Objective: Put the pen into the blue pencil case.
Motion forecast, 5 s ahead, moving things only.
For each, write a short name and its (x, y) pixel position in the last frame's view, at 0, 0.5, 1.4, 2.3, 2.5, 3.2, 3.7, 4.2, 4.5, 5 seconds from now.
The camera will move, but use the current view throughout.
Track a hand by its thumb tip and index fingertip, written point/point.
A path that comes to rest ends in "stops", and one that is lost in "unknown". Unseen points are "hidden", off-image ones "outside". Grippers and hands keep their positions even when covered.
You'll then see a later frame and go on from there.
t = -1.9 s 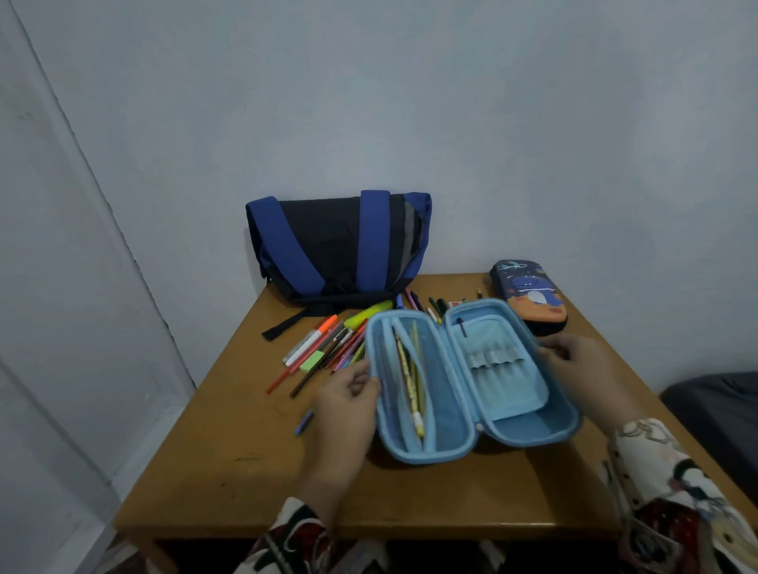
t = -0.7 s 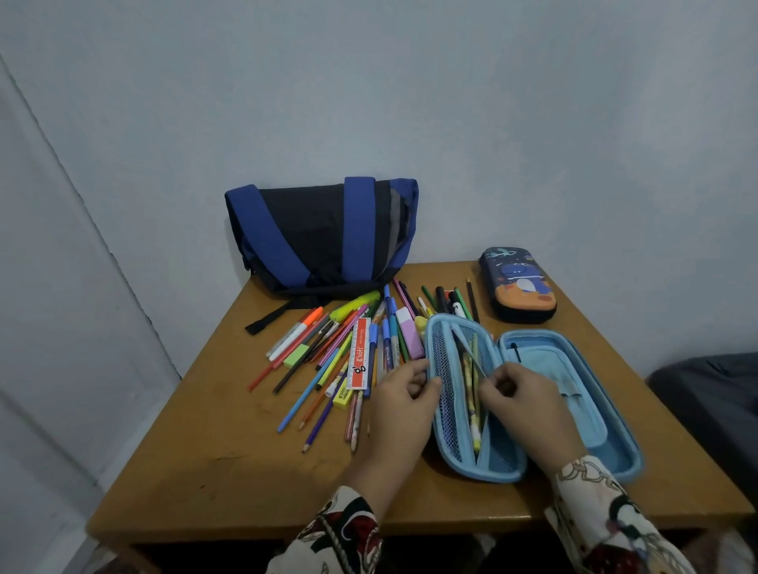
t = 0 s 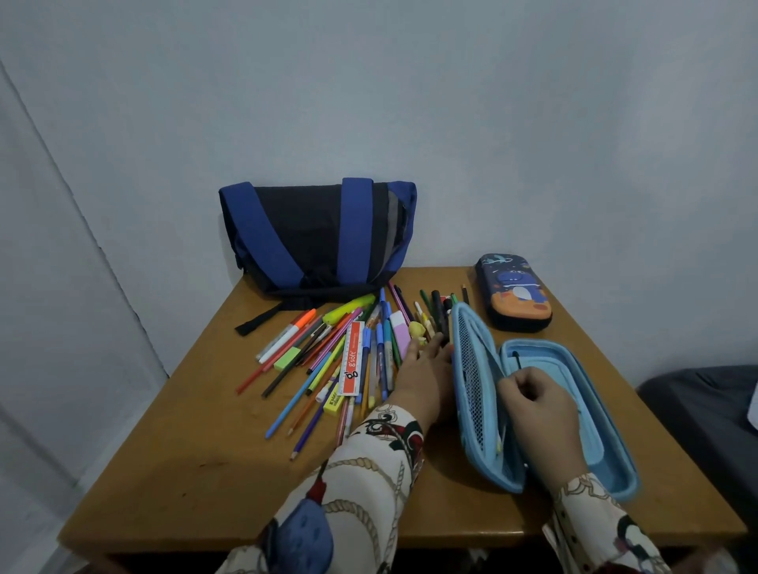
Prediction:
light blue pencil case: (521, 406) (516, 408) (525, 416) (541, 419) (544, 419) (546, 418) (546, 418) (539, 421) (537, 425) (536, 430)
white marker with black cap: (457, 321) (457, 321) (457, 321) (457, 321) (457, 321) (457, 321) (457, 321) (487, 325) (536, 338) (586, 332)
left hand: (459, 390)/(467, 343) (439, 394)/(452, 350) (441, 354)/(441, 341) (448, 367)/(449, 366) (438, 367)/(452, 352) (451, 365)/(454, 343) (448, 346)/(431, 352) (458, 327)/(452, 332) (521, 362)/(478, 307) (570, 356)/(521, 275)
right hand: (499, 381)/(509, 400) (488, 387)/(497, 402) (504, 392)/(513, 404) (506, 383)/(514, 390) (508, 382)/(519, 390) (513, 383)/(519, 390) (503, 389)/(508, 395) (632, 406)/(614, 391) (611, 400)/(590, 389) (598, 408)/(607, 417)

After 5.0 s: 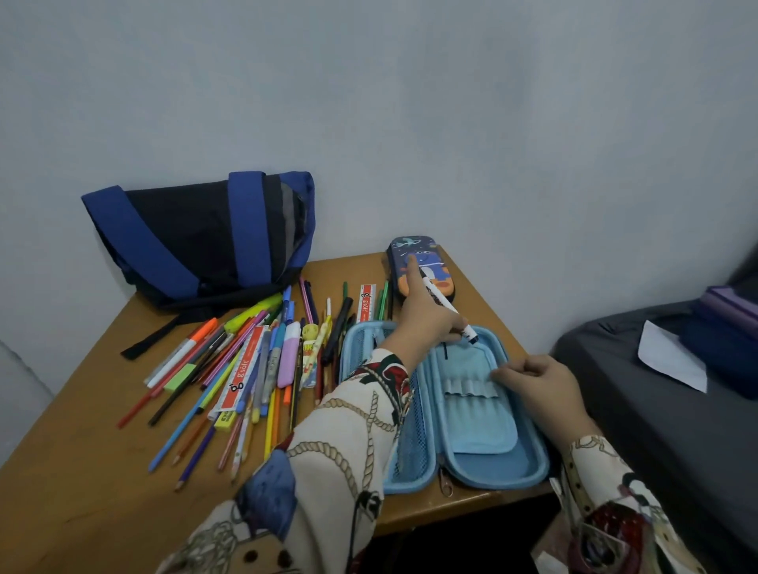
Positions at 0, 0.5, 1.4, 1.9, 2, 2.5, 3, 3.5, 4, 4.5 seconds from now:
white marker with black cap: (448, 308) (484, 335) (508, 388) (521, 418) stops
dark pencil: (391, 302) (391, 302) (391, 302) hidden hidden hidden (379, 273) (341, 297) (325, 324) (386, 395)
left hand: (463, 329)/(415, 256) (486, 340)/(444, 272) (477, 329)/(474, 312) (385, 308)/(384, 310) (388, 306)/(383, 307) (381, 308)/(378, 309) (374, 298)/(373, 303) (333, 327)/(321, 336) (312, 357)/(309, 366) (377, 424)/(388, 400)
right hand: (491, 375)/(497, 382) (494, 375)/(501, 383) (485, 368)/(495, 358) (485, 368)/(492, 358) (485, 368)/(492, 358) (485, 368)/(491, 359) (486, 367)/(491, 358) (488, 369)/(491, 360) (372, 377)/(397, 379) (396, 371)/(403, 386)

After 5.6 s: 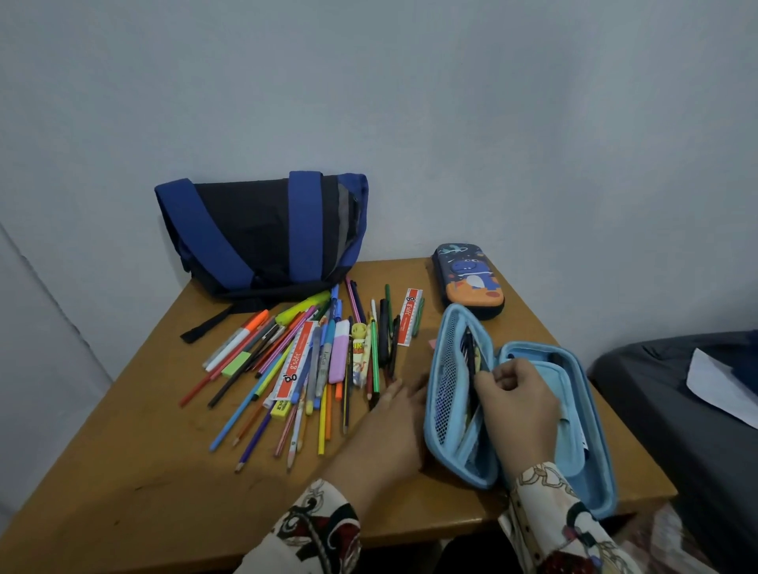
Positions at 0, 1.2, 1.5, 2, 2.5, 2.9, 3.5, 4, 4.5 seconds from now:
green pencil: (418, 317) (418, 317) (418, 317) (418, 317) (442, 308) (437, 308) (427, 309) (448, 364) hidden
left hand: (442, 423)/(460, 379) (365, 311)/(362, 307) (366, 310)/(363, 306) (408, 319)/(398, 318) (405, 318)/(405, 317) (419, 319)/(433, 312) (420, 315)/(420, 308) (447, 388)/(446, 387) (449, 395)/(461, 365)
right hand: (482, 372)/(490, 383) (461, 381)/(468, 390) (462, 381)/(467, 390) (463, 378)/(468, 389) (463, 377)/(467, 390) (466, 377)/(469, 390) (468, 377)/(471, 390) (464, 378)/(465, 388) (460, 376)/(463, 387)

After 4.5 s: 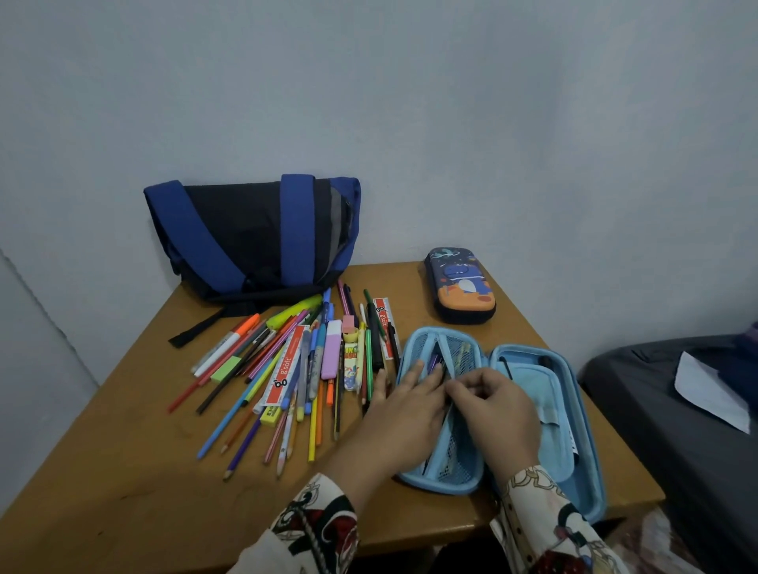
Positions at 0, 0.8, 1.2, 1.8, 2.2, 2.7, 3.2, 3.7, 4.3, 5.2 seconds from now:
black pen: (393, 344) (393, 344) (393, 344) (425, 351) (442, 355) (459, 359) (465, 357) (484, 346) (492, 393) (495, 401)
left hand: (440, 401)/(453, 370) (432, 425)/(439, 411) (437, 402)/(429, 419) (393, 334)/(389, 340) (389, 322)/(386, 327) (458, 346)/(460, 350) (461, 344)/(462, 347) (481, 341)/(479, 347) (488, 377)/(490, 357) (382, 341)/(368, 337)
right hand: (452, 381)/(454, 393) (451, 380)/(455, 394) (454, 385)/(459, 394) (489, 363)/(482, 378) (563, 390)/(550, 371) (512, 379)/(491, 365) (542, 378)/(526, 354) (542, 373)/(540, 347) stops

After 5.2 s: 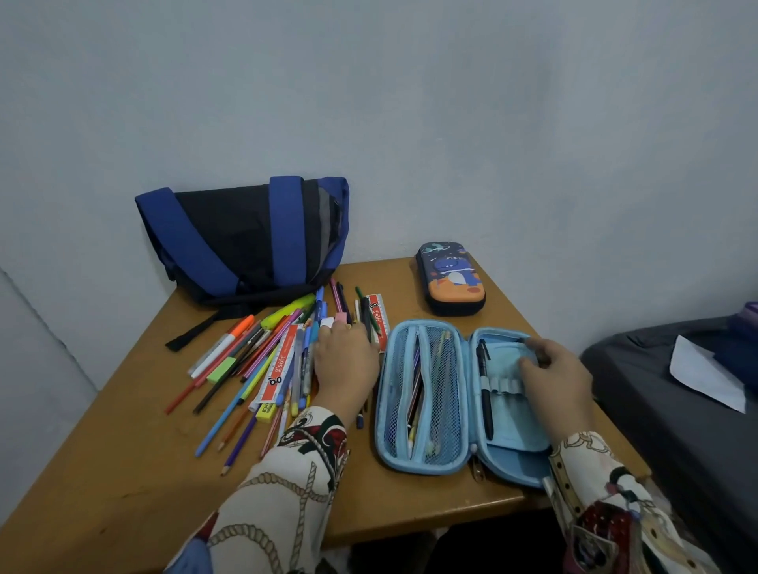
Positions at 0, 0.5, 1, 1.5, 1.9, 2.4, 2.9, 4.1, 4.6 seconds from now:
bright green pen: hidden hidden (369, 382) (362, 346) (414, 382) (420, 385) (420, 392) (425, 388) hidden
left hand: (373, 335)/(360, 332) (373, 339)/(362, 340) (350, 338)/(345, 320) (364, 316)/(364, 321) (406, 349)/(404, 353) (426, 361)/(426, 360) (414, 374)/(420, 377) (418, 400)/(431, 390) (423, 410)/(435, 393)
right hand: (529, 359)/(526, 336) (542, 360)/(540, 338) (538, 363)/(527, 336) (534, 364)/(525, 338) (531, 366)/(522, 340) (521, 360)/(512, 344) (414, 367)/(443, 392) (435, 370)/(444, 390) (434, 368)/(446, 388)

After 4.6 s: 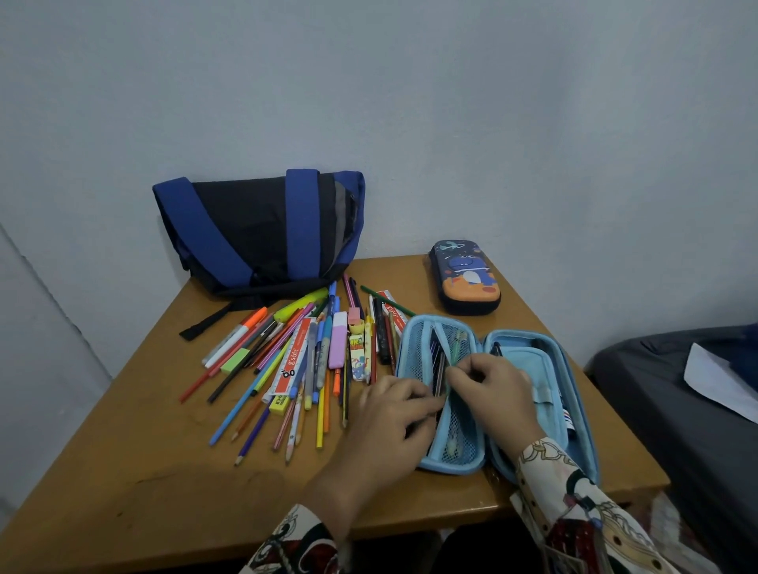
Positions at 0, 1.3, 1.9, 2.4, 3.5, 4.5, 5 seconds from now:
bright green pen: hidden (430, 358) (433, 379) stops
red-brown pencil: (373, 359) (373, 359) hidden hidden hidden hidden (407, 357)
left hand: (438, 409)/(449, 392) (430, 376)/(431, 380) (389, 335)/(397, 318) (378, 339)/(380, 339) (439, 383)/(430, 398) (386, 346)/(378, 358) (410, 349)/(398, 372)

